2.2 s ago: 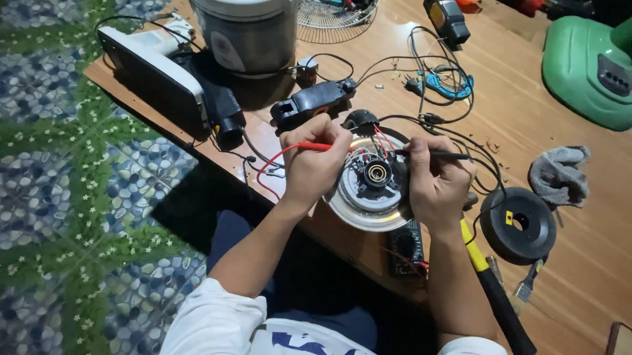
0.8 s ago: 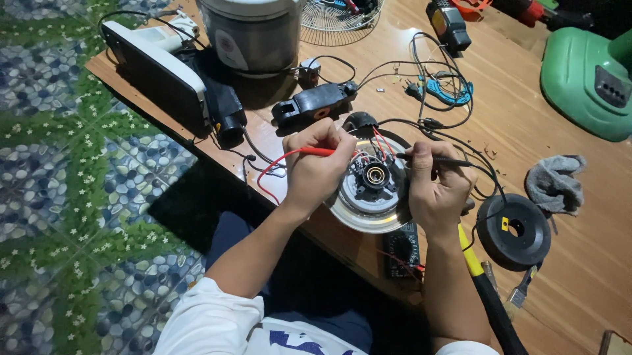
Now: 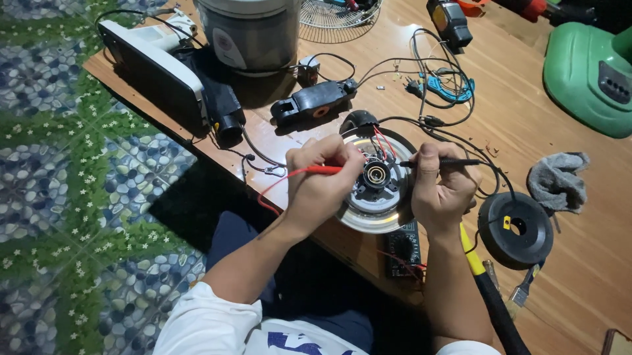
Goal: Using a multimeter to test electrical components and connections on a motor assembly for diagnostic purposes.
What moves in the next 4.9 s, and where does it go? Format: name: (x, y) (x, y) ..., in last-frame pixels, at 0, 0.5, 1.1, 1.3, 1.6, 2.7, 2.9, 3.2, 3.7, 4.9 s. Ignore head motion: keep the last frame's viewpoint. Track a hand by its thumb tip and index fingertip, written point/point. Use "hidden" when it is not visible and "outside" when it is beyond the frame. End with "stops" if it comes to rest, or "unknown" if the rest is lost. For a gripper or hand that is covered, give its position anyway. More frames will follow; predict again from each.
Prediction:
red multimeter probe: (326, 170) (325, 158) (330, 157) (334, 155) (329, 156) (332, 156) (335, 158) (334, 156) (334, 157) (328, 158)
left hand: (356, 145)/(350, 176) (353, 133)/(347, 165) (361, 134)/(357, 161) (362, 135)/(357, 161) (356, 132)/(353, 162) (357, 132)/(353, 163) (360, 133)/(358, 164) (359, 132)/(356, 161) (359, 133)/(357, 163) (353, 134)/(351, 164)

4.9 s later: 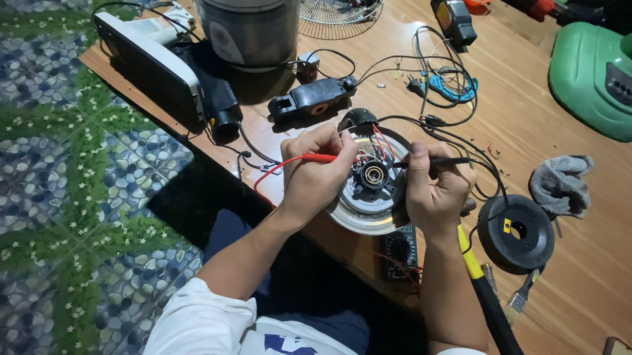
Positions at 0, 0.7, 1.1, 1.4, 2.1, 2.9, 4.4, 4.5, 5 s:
red multimeter probe: (322, 158) (325, 159) (327, 161) (318, 155) (320, 157) (327, 161) (317, 162) (306, 157) (263, 157)
left hand: (348, 133)/(346, 165) (351, 134)/(346, 166) (353, 135)/(347, 168) (348, 134)/(339, 167) (350, 133)/(343, 164) (354, 138)/(347, 167) (348, 139)/(339, 168) (337, 137)/(327, 164) (281, 129)/(280, 156)

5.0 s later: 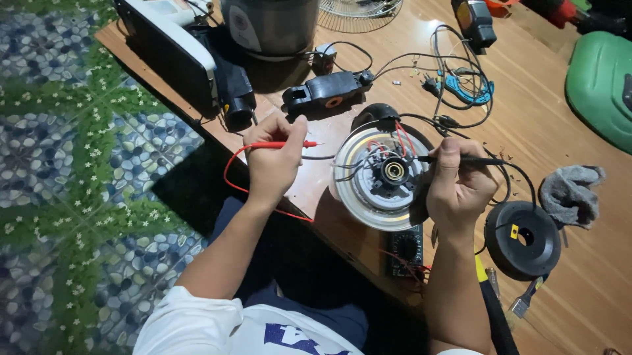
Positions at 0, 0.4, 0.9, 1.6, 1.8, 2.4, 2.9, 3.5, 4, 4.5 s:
upside-down steel electric kettle: (382, 177) (382, 177) (382, 177) (382, 177) (382, 177) (382, 177) (382, 177) (376, 158) (386, 161) (384, 166)
red multimeter probe: (281, 145) (276, 177) (338, 266) (368, 274) (352, 275) (308, 279) hidden hidden hidden hidden
black multimeter probe: (463, 160) (462, 158) (462, 160) (462, 159) (461, 160) (458, 156) (460, 151) (498, 211) hidden hidden
left hand: (302, 118)/(299, 146) (278, 151)/(288, 178) (357, 265)/(349, 285) (381, 283)/(372, 252) (365, 275)/(353, 260) (315, 297)/(269, 327) (336, 182)/(316, 151) (330, 163)/(324, 168) (338, 162)/(335, 149) (337, 170)/(331, 173)
right hand: (451, 138)/(430, 156) (452, 138)/(433, 155) (452, 138)/(433, 156) (452, 138)/(431, 155) (449, 137)/(430, 155) (444, 141)/(434, 148) (447, 136)/(433, 147) (483, 197)/(466, 208) (449, 289)/(472, 290) (404, 232)/(412, 242)

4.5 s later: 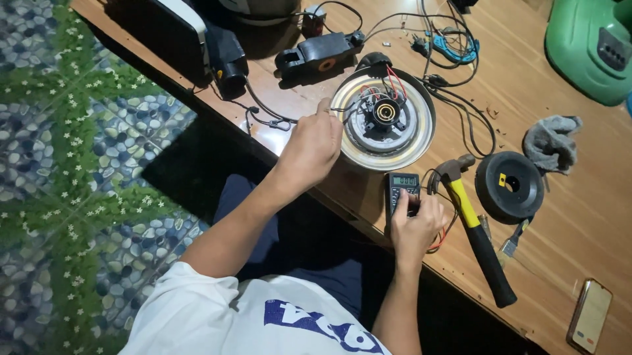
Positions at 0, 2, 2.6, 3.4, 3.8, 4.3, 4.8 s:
upside-down steel electric kettle: (381, 121) (393, 119) (388, 120) (402, 120) (390, 121) stops
black digital multimeter: (403, 202) hidden (587, 276) (581, 275) stops
left hand: (336, 129)/(329, 132) (346, 128)/(341, 135) (344, 122)/(339, 118) (365, 122)/(360, 88) (382, 182)/(355, 78) (325, 80)/(324, 57) (312, 66)/(337, 90)
right hand: (399, 190)/(408, 199) outside (559, 276)/(610, 293) (412, 147)/(452, 114) (410, 148)/(446, 108) (436, 124)/(441, 91) (482, 144)/(495, 126)

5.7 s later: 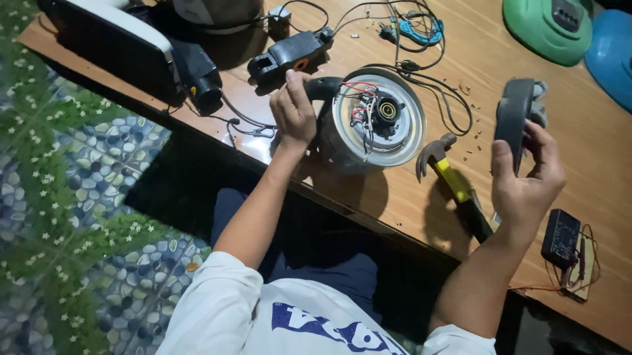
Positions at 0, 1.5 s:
round black kettle base cover: (513, 126) (392, 102)
right hand: (498, 142)/(523, 123) (340, 130)/(373, 98)

